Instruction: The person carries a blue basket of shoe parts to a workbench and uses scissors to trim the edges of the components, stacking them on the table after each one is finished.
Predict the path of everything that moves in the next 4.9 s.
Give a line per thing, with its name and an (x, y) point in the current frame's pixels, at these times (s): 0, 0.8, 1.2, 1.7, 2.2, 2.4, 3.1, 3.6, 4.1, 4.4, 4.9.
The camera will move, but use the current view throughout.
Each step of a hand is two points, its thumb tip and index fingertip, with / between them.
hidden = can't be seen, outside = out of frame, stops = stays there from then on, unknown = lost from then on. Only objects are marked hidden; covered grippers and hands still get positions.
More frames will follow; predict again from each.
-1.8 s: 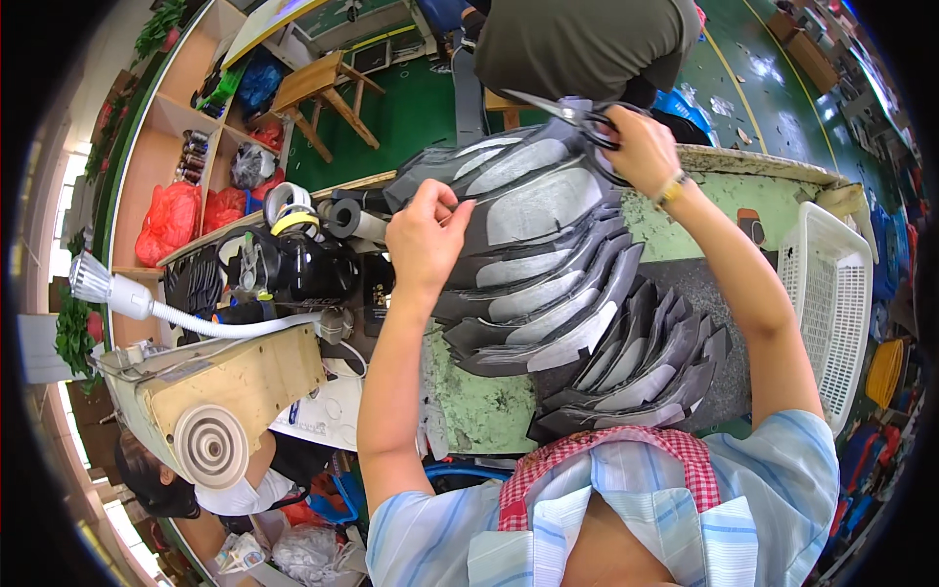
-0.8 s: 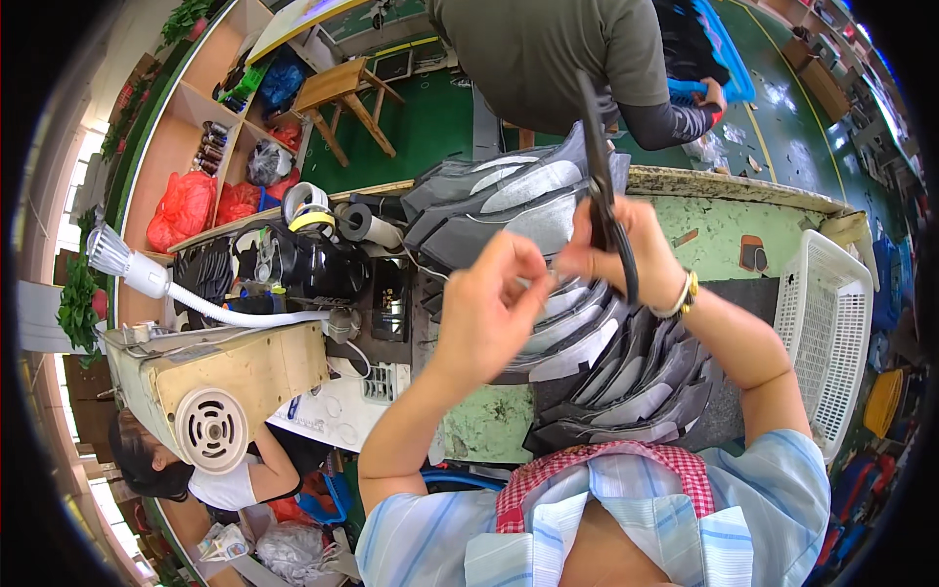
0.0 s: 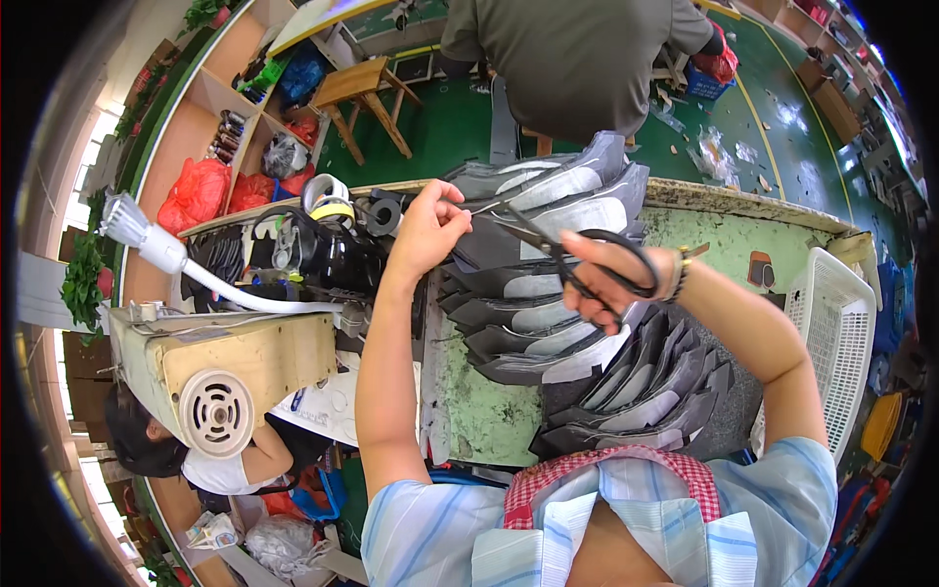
black-handled scissors: (563, 252) (546, 240) (587, 143) (752, 269) (671, 342) (662, 352) (584, 371) (611, 365) (610, 315) (626, 309) (621, 285)
thin white tape strip: (481, 210) (470, 206) (450, 225) (429, 246) (411, 263) (414, 242) (416, 374) (469, 398) (523, 342) (548, 336) (565, 306)
small bundle of grey shoe panels: (543, 194) (543, 194) (567, 215) (688, 423) (629, 424) stops
left hand: (469, 215)/(459, 202) (459, 201)/(446, 190) (519, 233)/(515, 185) (628, 431)/(625, 379) (413, 266)/(406, 254) (424, 259)/(420, 239) (436, 420)/(421, 398) (501, 434)/(496, 416) (549, 390)/(546, 370) (517, 345)/(483, 316) (533, 313)/(530, 291)
right hand: (568, 222)/(580, 303) (545, 222)/(567, 278) (611, 195)/(616, 141) (744, 342)/(756, 280) (655, 370)/(678, 349) (645, 391)/(668, 371) (566, 418)/(577, 388) (569, 426)/(593, 396) (583, 384)/(602, 353) (596, 360)/(613, 336) (615, 329)/(628, 312)

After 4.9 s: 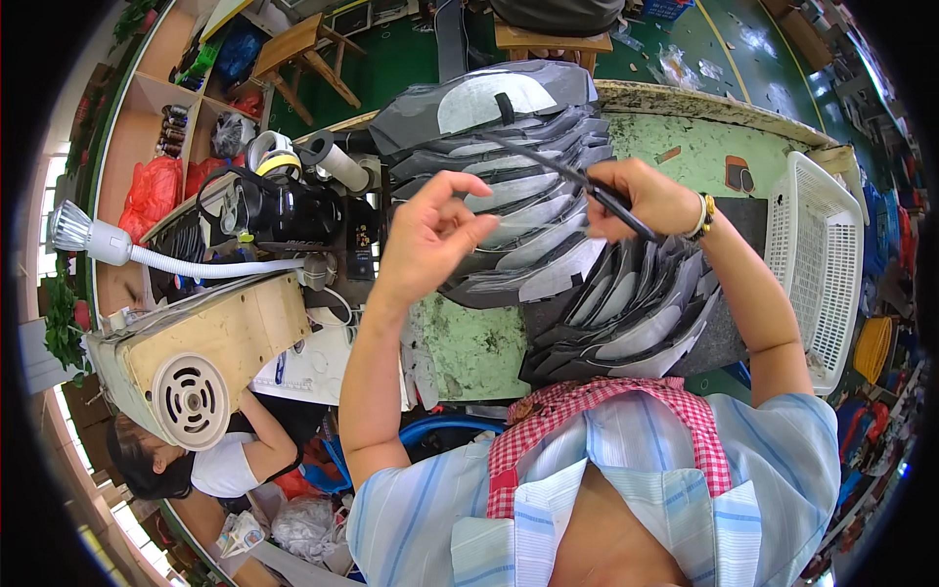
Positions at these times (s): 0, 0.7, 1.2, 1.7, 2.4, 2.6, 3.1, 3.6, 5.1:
black-handled scissors: (587, 183) (565, 205) (567, 177) (540, 105) (557, 179) (589, 126) (549, 87) (518, 170) (586, 49)
thin white tape strip: (528, 213) (445, 187) (518, 222) (479, 150) (479, 179) (547, 193) (477, 133) (436, 147) hidden
left hand: (493, 223)/(486, 200) (434, 190)/(420, 181) (509, 225)/(499, 216) (455, 164)/(443, 156) (471, 187)/(460, 177) (551, 204)/(537, 190) (451, 150)/(432, 144) (434, 157)/(429, 145) (443, 88)/(432, 60)
right hand: (588, 231)/(599, 213) (563, 206)/(587, 244) (548, 234)/(562, 220) (562, 135)/(580, 114) (538, 201)/(557, 209) (565, 194)/(581, 174) (560, 121)/(581, 106) (513, 156)/(544, 213) (557, 77)/(569, 69)

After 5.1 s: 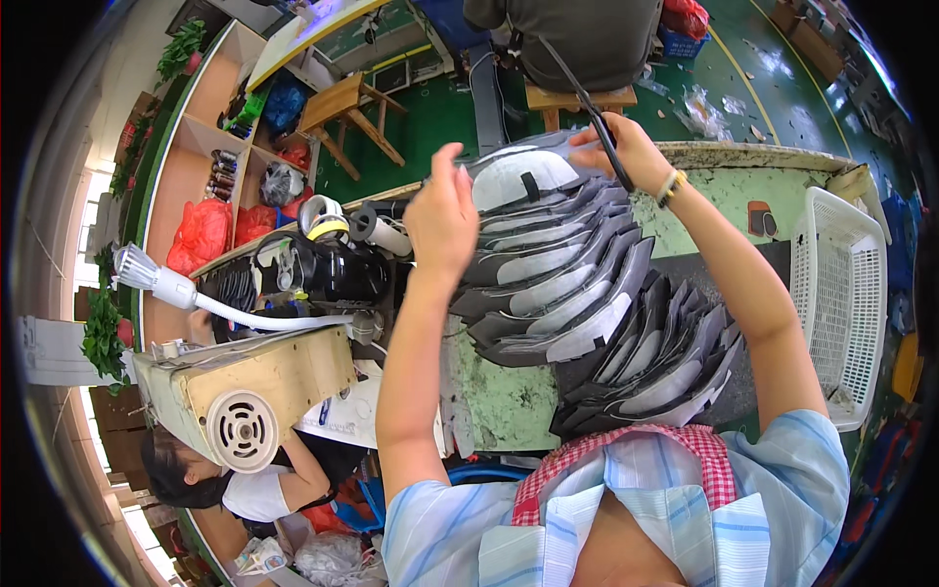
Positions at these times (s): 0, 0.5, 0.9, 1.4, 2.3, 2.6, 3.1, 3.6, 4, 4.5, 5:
black-handled scissors: (599, 125) (606, 100) (636, 272) (600, 302) (581, 223) (588, 236) (533, 351) (475, 129) (575, 321) (656, 288) (599, 216)
thin white tape strip: hidden hidden (408, 303) (488, 330) (513, 302) (513, 302) (434, 303) (496, 218) (389, 288) (492, 342) (524, 295)
grey shoe panel with black tab: (521, 176) (533, 127) (543, 304) (534, 311) (534, 311) (534, 311) (534, 311) (534, 311) hidden hidden hidden
grey shoe panel with black tab: hidden (510, 172) (510, 172) (510, 172) (510, 172) (510, 172) (510, 172) (462, 170) (547, 322) (554, 320) (554, 320)
left hand: (472, 177)/(460, 151) (513, 103)/(499, 91) (494, 312)/(465, 286) (585, 365)/(555, 282) (492, 319)/(483, 294) (495, 313)/(473, 303) (477, 337)/(467, 322) (495, 232)/(488, 230) (376, 307)/(367, 302) (576, 363)/(563, 340) (507, 313)/(494, 306)
right hand: (573, 156)/(585, 145) (594, 137)/(606, 111) (626, 293)/(630, 274) (576, 376)/(583, 322) (580, 241)/(596, 223) (580, 279)/(594, 268) (529, 351)/(556, 382) (510, 144)/(505, 121) (603, 326)/(591, 288) (595, 359)/(627, 331) (616, 254)/(629, 235)

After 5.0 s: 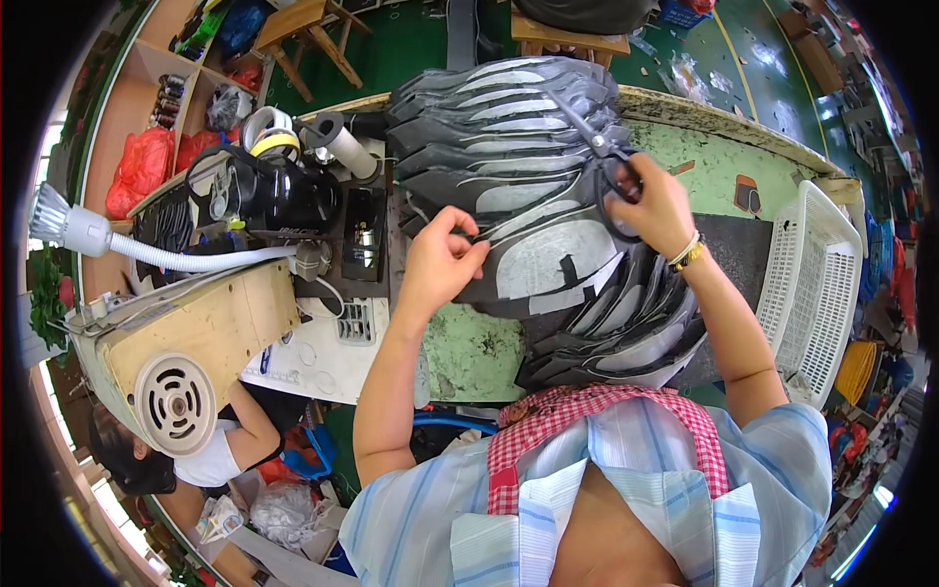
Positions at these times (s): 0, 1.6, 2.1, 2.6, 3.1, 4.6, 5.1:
black-handled scissors: (603, 150) (568, 82) (541, 104) (520, 119) (565, 62) (551, 68) (548, 94)
thin white tape strip: (506, 225) (485, 135) (453, 137) (426, 113) (534, 119) (475, 110) (457, 108)
left hand: (485, 244)/(470, 235) (450, 147)/(440, 134) (431, 140)/(414, 127) (420, 120)/(406, 112) (517, 128)/(502, 112) (437, 119)/(422, 110) (458, 116)/(447, 103)
right hand: (617, 194)/(634, 177) (568, 111)/(583, 99) (573, 133)/(588, 92) (541, 150)/(570, 121) (543, 122)/(566, 110) (569, 107)/(591, 73) (544, 122)/(576, 111)

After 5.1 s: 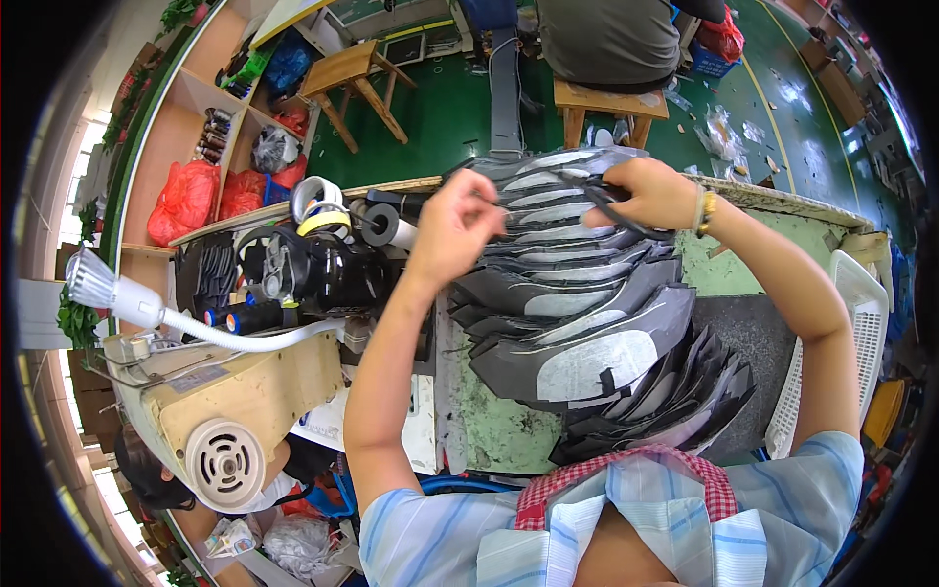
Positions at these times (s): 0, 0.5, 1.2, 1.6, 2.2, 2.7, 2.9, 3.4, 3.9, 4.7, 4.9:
black-handled scissors: (594, 195) (612, 152) (582, 150) (550, 191) (618, 115) (589, 146) (568, 172) (614, 122) (592, 111) (569, 147) (553, 151)
thin white tape strip: (506, 210) (576, 204) (527, 188) (481, 194) (556, 155) (528, 167) (490, 180) (594, 174) (532, 160) (508, 168) (486, 168)
left hand: (506, 218)/(496, 205) (562, 203)/(549, 189) (497, 197)/(482, 187) (468, 199)/(461, 187) (527, 182)/(517, 169) (489, 184)/(476, 174) (480, 183)/(471, 174) (574, 188)/(559, 170) (498, 163)/(486, 157) (488, 169)/(476, 159) (477, 161)/(467, 154)
right hand: (590, 228)/(620, 211) (592, 198)/(605, 186) (605, 176)/(618, 151) (568, 228)/(597, 184) (602, 160)/(621, 145) (606, 175)/(625, 139) (581, 209)/(609, 159) (598, 171)/(611, 167) (595, 140)/(607, 128) (584, 182)/(611, 137) (571, 186)/(594, 138)

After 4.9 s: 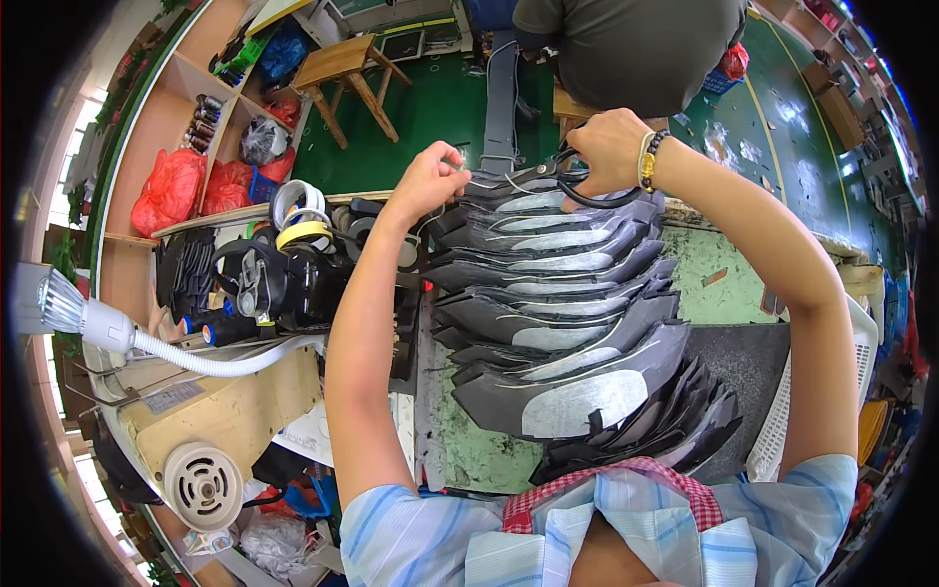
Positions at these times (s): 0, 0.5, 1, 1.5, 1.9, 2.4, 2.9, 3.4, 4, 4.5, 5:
black-handled scissors: (555, 170) (582, 163) (635, 167) (640, 150) (705, 328) (687, 331) (796, 476) (695, 259) (620, 142) (546, 149) (547, 160)
grey shoe panel with black tab: (578, 402) (578, 402) (578, 402) (578, 402) (578, 402) (581, 368) (672, 490) (650, 467) stops
long stack of grey shoe panels: (552, 293) (552, 293) (556, 290) (563, 294) (555, 298) (576, 293) (576, 293) (573, 338) (558, 306) (556, 314) (551, 320)
left hand: (472, 174)/(462, 165) (470, 172)/(452, 154) (510, 192)/(492, 171) (574, 211)/(554, 160) (539, 225)/(527, 155) (560, 411)/(554, 345) (627, 530)/(648, 471) (564, 390)/(535, 355) (555, 419)/(571, 409) (548, 419)/(554, 398) (556, 421)/(560, 395)
right hand: (572, 209)/(599, 158) (582, 194)/(627, 169) (622, 181)/(651, 197) (632, 181)/(654, 170) (680, 336)/(686, 338) (656, 338)/(658, 338) (755, 475)/(771, 465) (666, 298)/(690, 290) (604, 181)/(630, 168) (565, 208)/(582, 162) (583, 231)/(590, 167)

